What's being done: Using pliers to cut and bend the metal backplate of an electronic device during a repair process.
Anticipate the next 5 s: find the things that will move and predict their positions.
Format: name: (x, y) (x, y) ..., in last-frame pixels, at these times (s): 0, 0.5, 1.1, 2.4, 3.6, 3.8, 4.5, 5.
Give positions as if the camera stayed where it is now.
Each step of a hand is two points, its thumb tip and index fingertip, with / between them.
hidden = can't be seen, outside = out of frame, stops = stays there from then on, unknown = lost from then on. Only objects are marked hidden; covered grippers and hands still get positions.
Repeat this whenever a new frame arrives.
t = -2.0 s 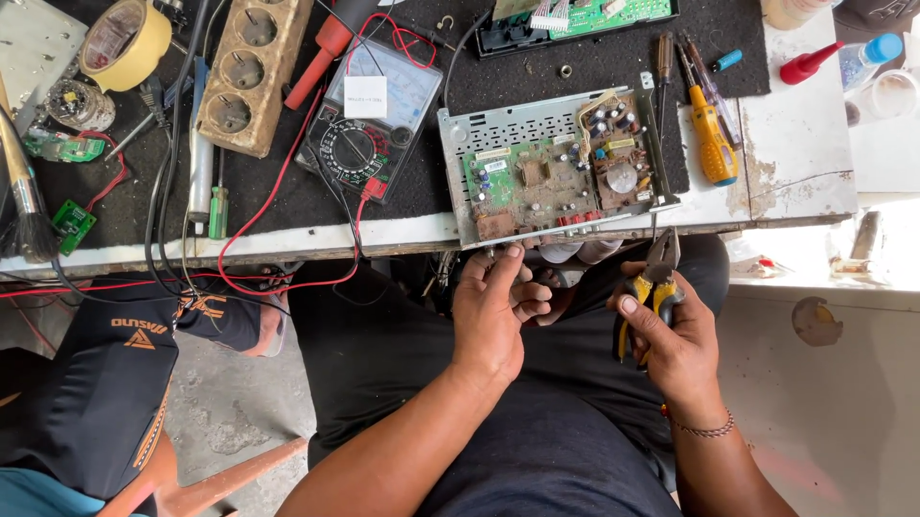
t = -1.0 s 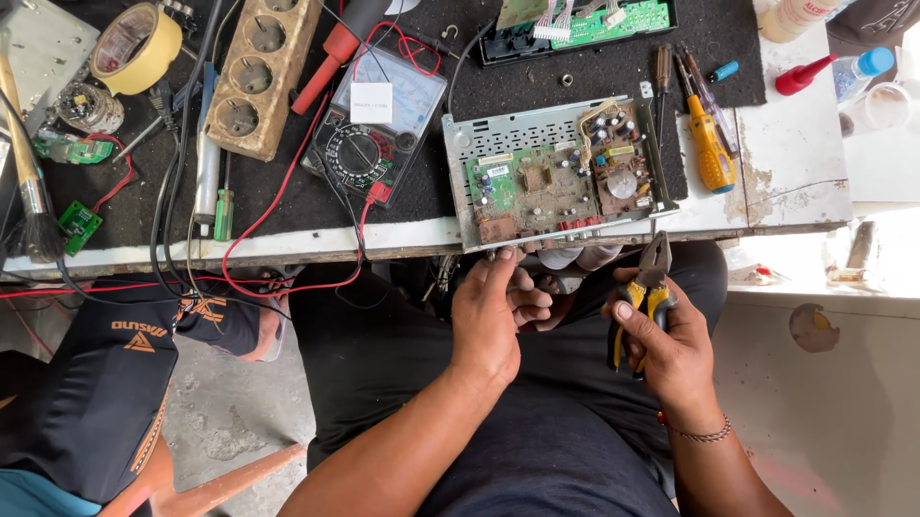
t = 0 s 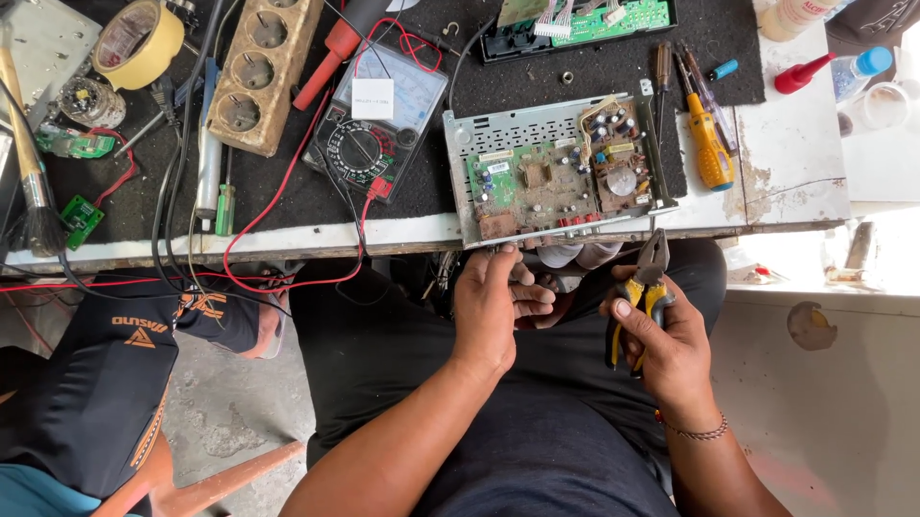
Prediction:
yellow and black pliers: (643, 294) (641, 296) (635, 296) (632, 300) (624, 301) (623, 302) (723, 254) (776, 75)
right hand: (619, 303)/(618, 276) (617, 307)/(617, 278) (610, 308)/(611, 281) (605, 308)/(606, 281) (598, 315)/(598, 286) (599, 316)/(598, 287) (697, 270)/(698, 237) (756, 96)/(782, 71)

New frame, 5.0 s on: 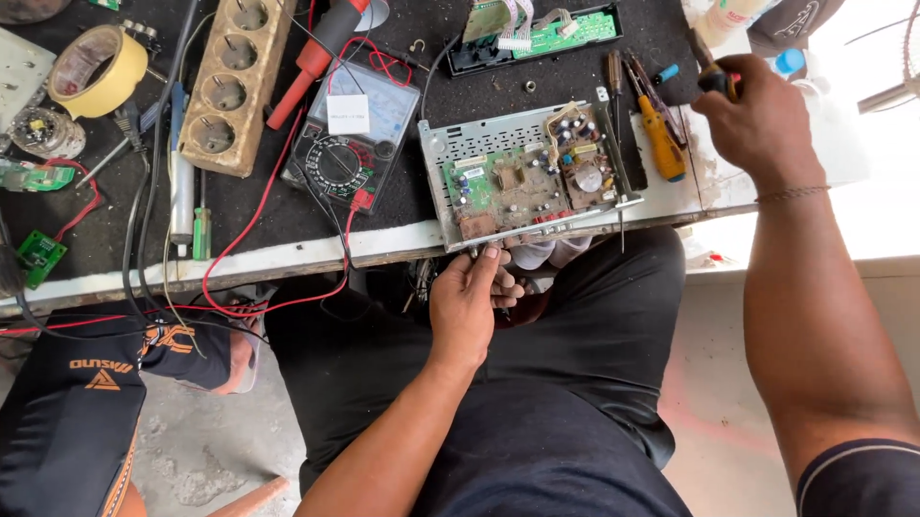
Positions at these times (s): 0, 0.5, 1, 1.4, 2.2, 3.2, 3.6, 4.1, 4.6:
yellow and black pliers: (713, 75) (699, 105) (697, 116) stops
left hand: (492, 251)/(508, 260) (489, 252)/(505, 258) (490, 254)/(506, 256) (471, 249)/(486, 252) (467, 262)/(465, 254) (470, 270)/(481, 258) (463, 268)/(470, 255) stops
right hand: (698, 94)/(718, 71) (686, 115)/(713, 88) (600, 229)/(599, 212) (592, 242)/(592, 233) stops

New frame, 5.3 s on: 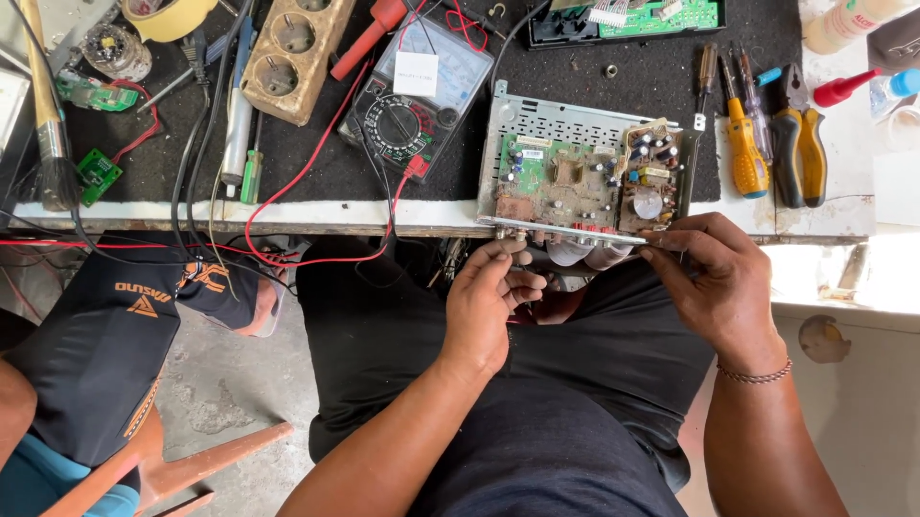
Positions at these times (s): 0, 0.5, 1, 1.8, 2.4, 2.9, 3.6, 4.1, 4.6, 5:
left hand: (504, 259)/(519, 246) (513, 260)/(525, 249) (515, 259)/(527, 249) (526, 264)/(531, 251) (516, 259)/(520, 245) (504, 257)/(514, 246) (524, 239)/(522, 243) (512, 233)/(535, 246) stops

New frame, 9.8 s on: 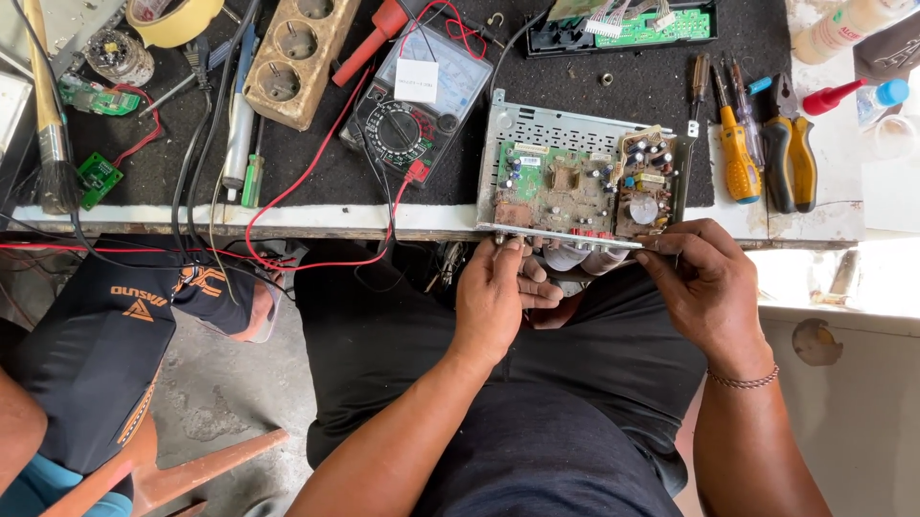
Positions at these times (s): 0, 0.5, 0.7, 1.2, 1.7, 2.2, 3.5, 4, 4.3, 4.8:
left hand: (514, 243)/(528, 254) (513, 243)/(526, 252) (516, 245)/(529, 256) (517, 240)/(524, 258) (518, 240)/(519, 256) (516, 237)/(518, 243) stops
right hand: (643, 255)/(651, 251) (643, 254)/(651, 252) (642, 254)/(651, 252) (641, 255)/(650, 251) (642, 254)/(651, 252) (642, 254)/(651, 252) (536, 278)/(529, 235) (527, 269)/(529, 234) stops

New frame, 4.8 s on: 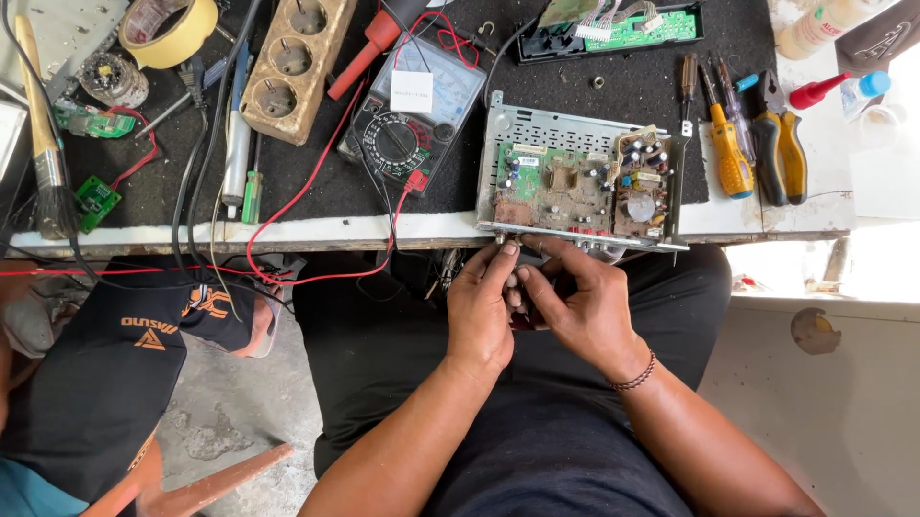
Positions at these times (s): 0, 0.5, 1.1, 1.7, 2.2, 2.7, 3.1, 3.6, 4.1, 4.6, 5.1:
thin silver washer: hidden hidden hidden hidden hidden (507, 253) (501, 307) (580, 192) (653, 85) stops
left hand: (516, 249)/(514, 244) (518, 245)/(516, 257) (518, 241)/(515, 258) (514, 246)/(513, 251) (514, 250)/(511, 245) (515, 252)/(513, 250) (503, 322)/(531, 287) (558, 171)/(577, 142) (611, 89)/(628, 83) (495, 202)/(517, 181) (500, 254)/(493, 216)
right hand: (523, 271)/(527, 239) (527, 259)/(529, 241) (528, 258)/(528, 241) (526, 253)/(528, 240) (524, 249)/(530, 237) (523, 252)/(531, 243) (652, 223)/(647, 224) (645, 65)/(633, 65) (729, 89)/(728, 84) (710, 192)/(706, 182) (547, 259)/(564, 223)

